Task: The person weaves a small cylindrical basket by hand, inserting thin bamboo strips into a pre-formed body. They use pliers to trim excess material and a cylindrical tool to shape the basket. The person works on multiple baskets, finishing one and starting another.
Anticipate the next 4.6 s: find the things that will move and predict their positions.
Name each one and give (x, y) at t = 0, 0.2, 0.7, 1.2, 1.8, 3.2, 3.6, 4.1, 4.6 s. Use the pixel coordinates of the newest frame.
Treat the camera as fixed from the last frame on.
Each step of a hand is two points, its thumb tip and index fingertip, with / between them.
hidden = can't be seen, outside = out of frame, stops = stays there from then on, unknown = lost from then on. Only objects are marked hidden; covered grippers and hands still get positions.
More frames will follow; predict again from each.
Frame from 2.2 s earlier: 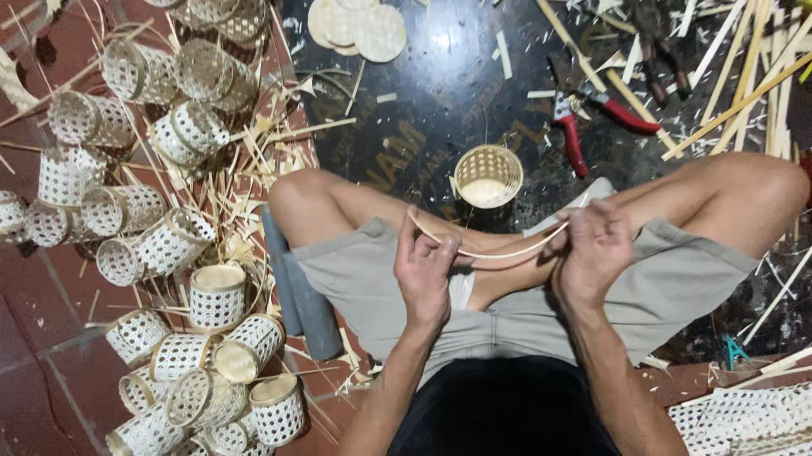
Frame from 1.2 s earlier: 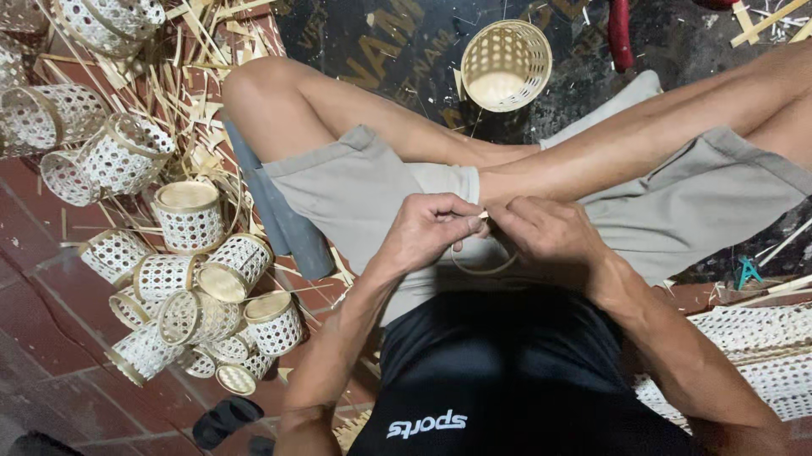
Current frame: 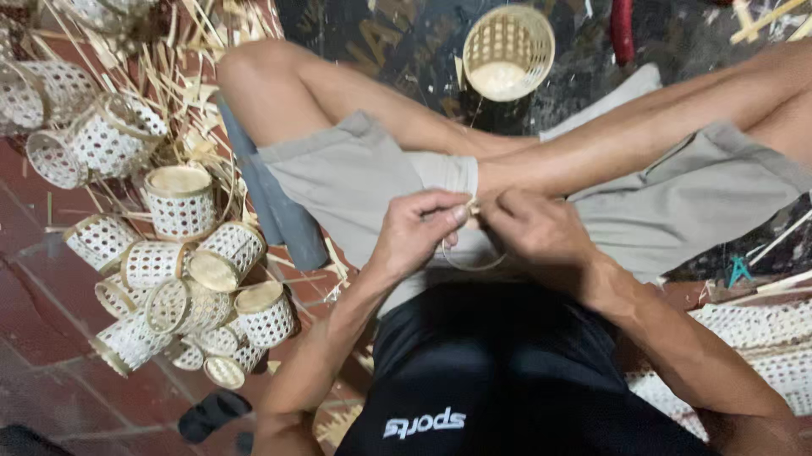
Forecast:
small woven bamboo basket: (507, 53) (507, 53) (507, 53) (507, 53) (507, 53) (468, 86) (470, 81) (465, 83) (463, 88)
thin curved bamboo strip: (473, 244) (470, 244) (482, 245) (494, 171) (486, 125) (481, 78) (467, 79) (463, 84) (453, 75)
left hand: (462, 212)/(471, 202) (467, 218)/(474, 210) (464, 229)/(466, 220) (450, 185)/(467, 176) (457, 125)/(468, 110) (423, 56)/(423, 34) (446, 109)/(446, 80) (462, 122)/(455, 112) (486, 117)/(459, 117)
right hand: (499, 231)/(492, 212) (487, 224)/(492, 215) (498, 225)/(501, 215) (519, 152)/(545, 163) (509, 93)/(532, 106) (508, 47)/(516, 31) (495, 45)/(499, 35) (483, 73)/(487, 60) (470, 81)/(476, 65)

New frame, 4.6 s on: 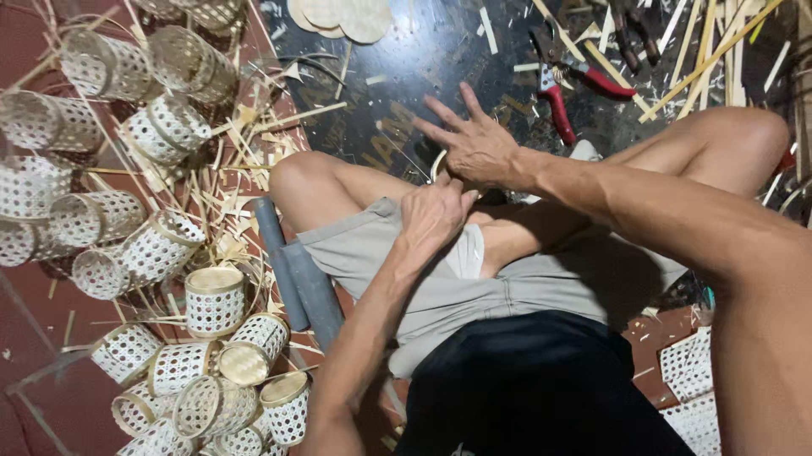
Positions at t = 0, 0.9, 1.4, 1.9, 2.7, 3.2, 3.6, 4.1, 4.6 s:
small woven bamboo basket: (454, 175) (447, 166) (452, 175) (463, 175) (464, 170) (461, 163) (466, 160) (468, 166) (470, 170)
thin curved bamboo strip: (444, 167) (440, 159) (446, 169) (463, 177) (464, 171) (463, 168) (466, 161) (470, 170) (473, 178)
left hand: (476, 194)/(454, 197) (463, 187)/(460, 188) (457, 189)/(449, 189) (459, 194)/(450, 194) (452, 194)/(447, 187) (463, 204)/(466, 194) (460, 190)/(457, 167) (453, 190)/(451, 156) (456, 201)/(455, 170)
right hand: (457, 170)/(460, 158) (455, 168)/(456, 153) (462, 174)/(464, 159) (486, 182)/(476, 160) (484, 188)/(488, 180) (510, 167)/(512, 128) (470, 144)/(457, 125) (492, 164)/(476, 145) (492, 178)/(477, 157)

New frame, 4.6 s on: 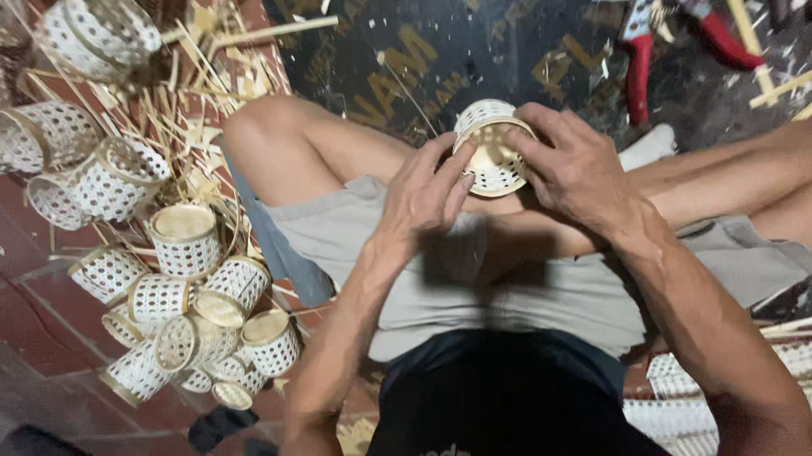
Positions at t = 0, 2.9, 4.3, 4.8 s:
small woven bamboo basket: (492, 147) (474, 119) (486, 104) (491, 98)
thin curved bamboo strip: (495, 157) (471, 131) (487, 110) (493, 106)
left hand: (467, 181)/(472, 142) (474, 167)/(443, 115) (456, 152)/(453, 96) (461, 142)/(459, 98)

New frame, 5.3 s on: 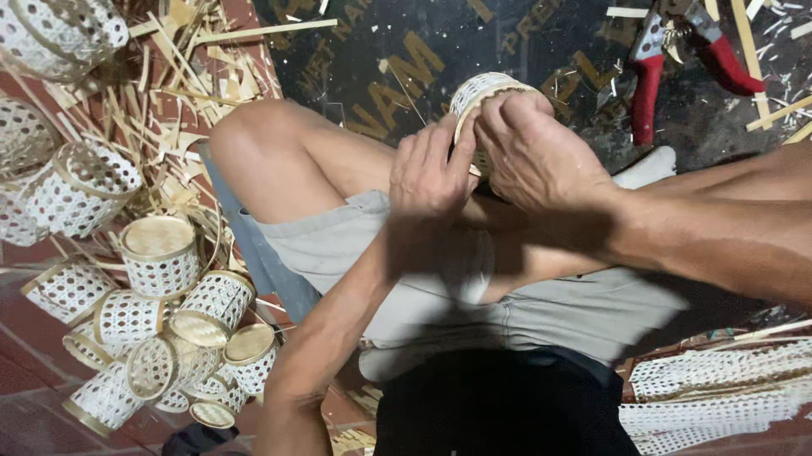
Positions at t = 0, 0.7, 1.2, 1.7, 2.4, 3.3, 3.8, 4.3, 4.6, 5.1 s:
small woven bamboo basket: (492, 114) (504, 127) (518, 135) (519, 127) (531, 138) (460, 142) (432, 138) (472, 122) (483, 113) (481, 130)
thin curved bamboo strip: (504, 130) (511, 137) (528, 149) (531, 141) (542, 150) hidden hidden hidden (494, 119) (490, 137)
dark metal pliers: hidden (646, 129) (608, 114) (591, 121) stops
left hand: (468, 164)/(472, 112) (467, 151)/(475, 115) (486, 165)/(487, 125) (501, 143)/(486, 114) (513, 143)/(511, 116) (445, 178)/(448, 126) (425, 181)/(415, 129) (444, 151)/(441, 124) (458, 134)/(467, 100) (452, 144)/(459, 118)
right hand: (512, 157)/(520, 119) (695, 212)/(688, 148) (625, 164)/(631, 136) (600, 188)/(588, 150) (645, 142)/(655, 121) outside outside outside (638, 198)/(644, 169) (633, 208)/(641, 161)

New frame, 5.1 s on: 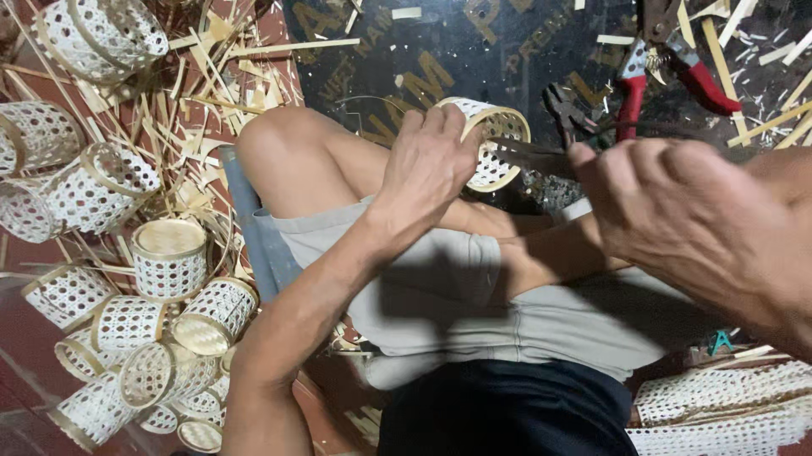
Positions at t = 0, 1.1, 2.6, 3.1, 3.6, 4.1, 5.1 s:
small woven bamboo basket: (483, 142) (491, 158) (513, 165) (520, 166) (493, 144) (493, 141) (486, 138)
thin curved bamboo strip: (492, 148) (498, 170) (515, 180) (520, 181) (494, 151) (495, 144) (489, 144)
large black scissors: (584, 157) (577, 173) (609, 172) (604, 175) (610, 82) (551, 11) (555, 39)
left hand: (458, 154)/(463, 131) (470, 180)/(480, 142) (485, 182)/(507, 152) (492, 179)/(512, 148) (457, 172)/(472, 124) (461, 156)/(467, 127) (467, 161)/(466, 142)
right hand: (624, 209)/(628, 167) (588, 189)/(624, 189) (623, 210)/(645, 190) (649, 225)/(655, 185) (606, 129)/(635, 71) (558, 58)/outside (498, 163)/(497, 126)

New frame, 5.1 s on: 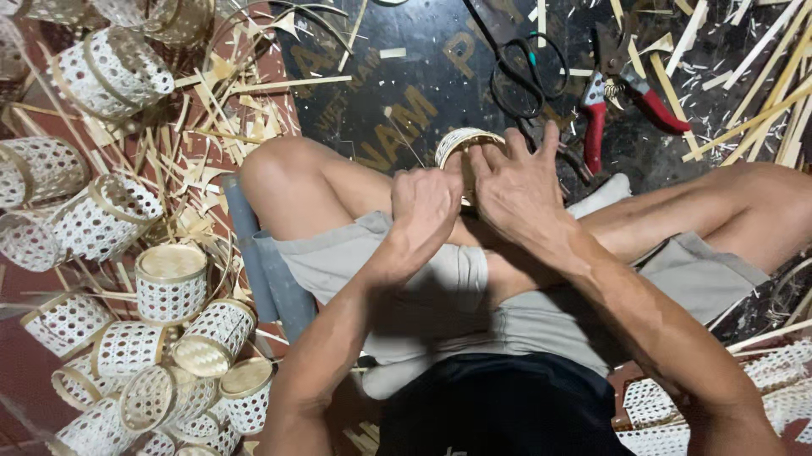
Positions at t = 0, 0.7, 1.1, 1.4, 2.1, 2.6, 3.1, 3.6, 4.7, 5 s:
small woven bamboo basket: (469, 161) (492, 185) (497, 186) (501, 164) (475, 170) (475, 170) (475, 170) (488, 160) (502, 155) (499, 150)
thin curved bamboo strip: (472, 166) (496, 201) (509, 206) (513, 170) hidden hidden hidden hidden hidden hidden
knife with orange-brown handle: hidden hidden hidden hidden hidden outside outside hidden (579, 175) (566, 166)
left hand: (453, 182)/(452, 164) (469, 201)/(466, 176) (490, 231)/(494, 183) (470, 208)/(466, 145) (487, 210)/(452, 124) (472, 219)/(434, 154) (479, 215)/(450, 145) (508, 200)/(459, 134) (503, 200)/(465, 127) (505, 193)/(467, 124)
right hand: (481, 183)/(478, 150) (526, 200)/(524, 179) (543, 200)/(537, 182) (530, 188)/(526, 178) (619, 95)/(619, 92) (746, 99)/(742, 84) outside (709, 193)/(708, 186) (549, 150)/(550, 148) (548, 154)/(546, 152)

